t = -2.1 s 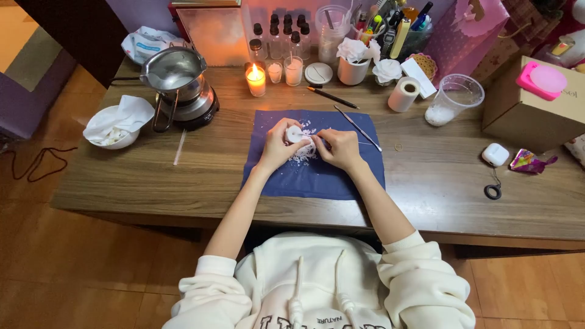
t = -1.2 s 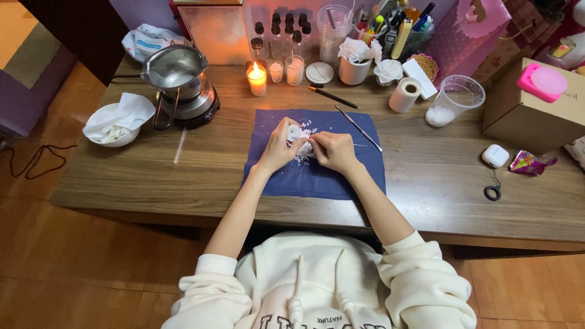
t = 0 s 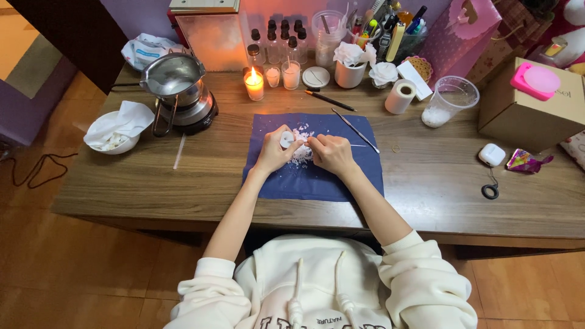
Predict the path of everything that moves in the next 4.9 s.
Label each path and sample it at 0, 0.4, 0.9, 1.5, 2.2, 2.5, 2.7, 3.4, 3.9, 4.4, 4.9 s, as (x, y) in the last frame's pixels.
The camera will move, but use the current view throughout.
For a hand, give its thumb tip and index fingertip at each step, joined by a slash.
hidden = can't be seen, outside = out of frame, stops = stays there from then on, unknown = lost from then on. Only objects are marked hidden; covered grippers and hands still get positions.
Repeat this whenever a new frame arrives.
left hand: (303, 142)/(293, 141) (303, 142)/(292, 145) (303, 138)/(292, 142) (306, 144)/(298, 128) (303, 142)/(297, 141) (304, 137)/(296, 141) (305, 141)/(294, 133) (303, 142)/(296, 143) (304, 136)/(297, 144) (304, 141)/(297, 134) (304, 140)/(296, 141)

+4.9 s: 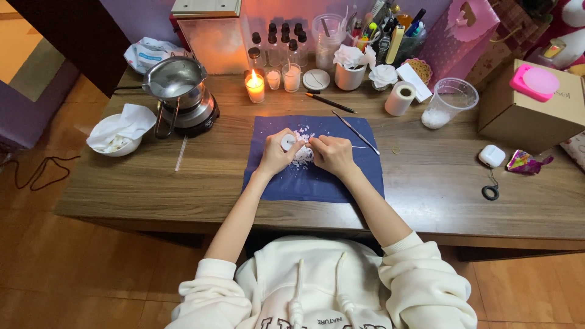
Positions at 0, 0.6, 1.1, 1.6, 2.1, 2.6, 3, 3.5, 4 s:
left hand: (304, 141)/(296, 143) (305, 139)/(295, 142) (296, 133)/(293, 135) (297, 140)/(296, 133) (303, 141)/(293, 131) (303, 140)/(294, 134) (305, 139)/(294, 145) (302, 139)/(292, 126) (303, 139)/(299, 139)

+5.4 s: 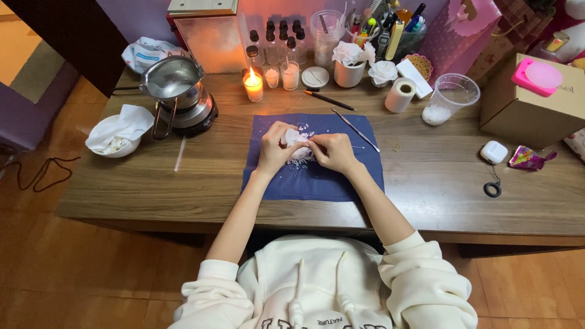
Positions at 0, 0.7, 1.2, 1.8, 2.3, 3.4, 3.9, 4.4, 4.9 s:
left hand: (307, 143)/(296, 131) (305, 143)/(295, 133) (306, 139)/(296, 141) (303, 144)/(287, 129) (308, 145)/(299, 128) (303, 142)/(293, 130) (304, 140)/(296, 132) (301, 138)/(292, 143) (302, 140)/(293, 132)

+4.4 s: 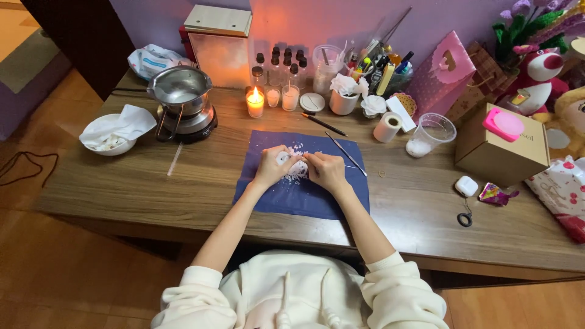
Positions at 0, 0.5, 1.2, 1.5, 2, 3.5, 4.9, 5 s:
left hand: (299, 156)/(290, 159) (300, 158)/(292, 149) (303, 157)/(290, 152) (298, 158)/(297, 146) (297, 157)/(289, 143) (301, 165)/(300, 148) (303, 159)/(296, 153) (301, 157)/(296, 153)

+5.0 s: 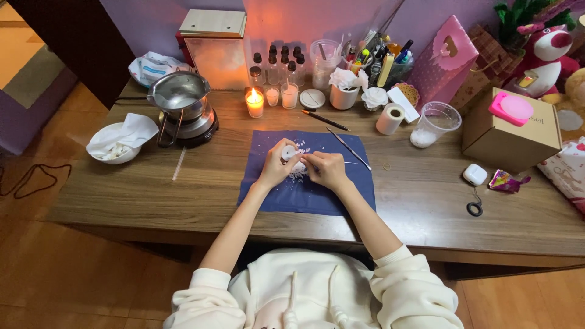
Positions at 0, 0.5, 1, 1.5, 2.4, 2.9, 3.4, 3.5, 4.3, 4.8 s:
left hand: (302, 154)/(296, 151) (303, 149)/(298, 157) (303, 152)/(290, 139) (300, 153)/(294, 135) (301, 154)/(296, 163) (299, 154)/(295, 165) (301, 151)/(299, 147) (299, 152)/(297, 151) (301, 155)/(298, 151) (296, 150)/(296, 136)
right hand: (303, 159)/(306, 161) (304, 156)/(305, 158) (305, 155)/(306, 157) (306, 155)/(306, 157) (308, 156)/(308, 159) (309, 156)/(308, 159) (308, 152)/(310, 154) (306, 154)/(309, 155) (312, 150)/(308, 148) (312, 150)/(307, 148)

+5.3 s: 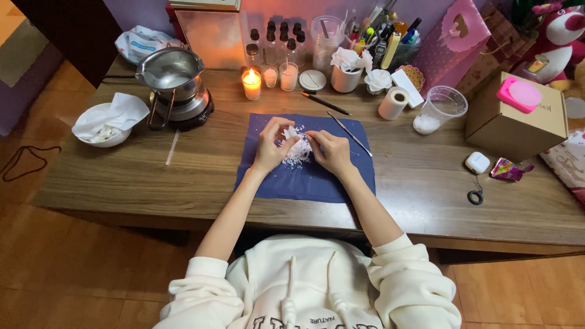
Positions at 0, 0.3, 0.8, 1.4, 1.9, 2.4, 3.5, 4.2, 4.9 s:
small pale pink wax candle: (290, 133) (287, 133) (284, 134) (303, 141) (309, 137) (309, 135) (329, 135) stops
thin metal carving tool: (326, 139) (325, 139) (327, 141) (331, 145) (337, 144) (327, 143) (346, 138) (360, 128) (349, 139)
left hand: (299, 137)/(293, 122) (300, 137)/(292, 123) (296, 135)/(293, 121) (301, 149)/(304, 130) (294, 134)/(285, 146) (299, 145)/(303, 128) (293, 133)/(296, 135) (295, 135)/(296, 136) (295, 139)/(296, 139)
right hand: (308, 136)/(306, 136) (308, 136)/(307, 137) (309, 135)/(309, 136) (309, 141)/(309, 135) (305, 149)/(310, 132) (311, 146)/(309, 126) (335, 132)/(336, 132) (347, 118)/(349, 117) (322, 138)/(328, 132)

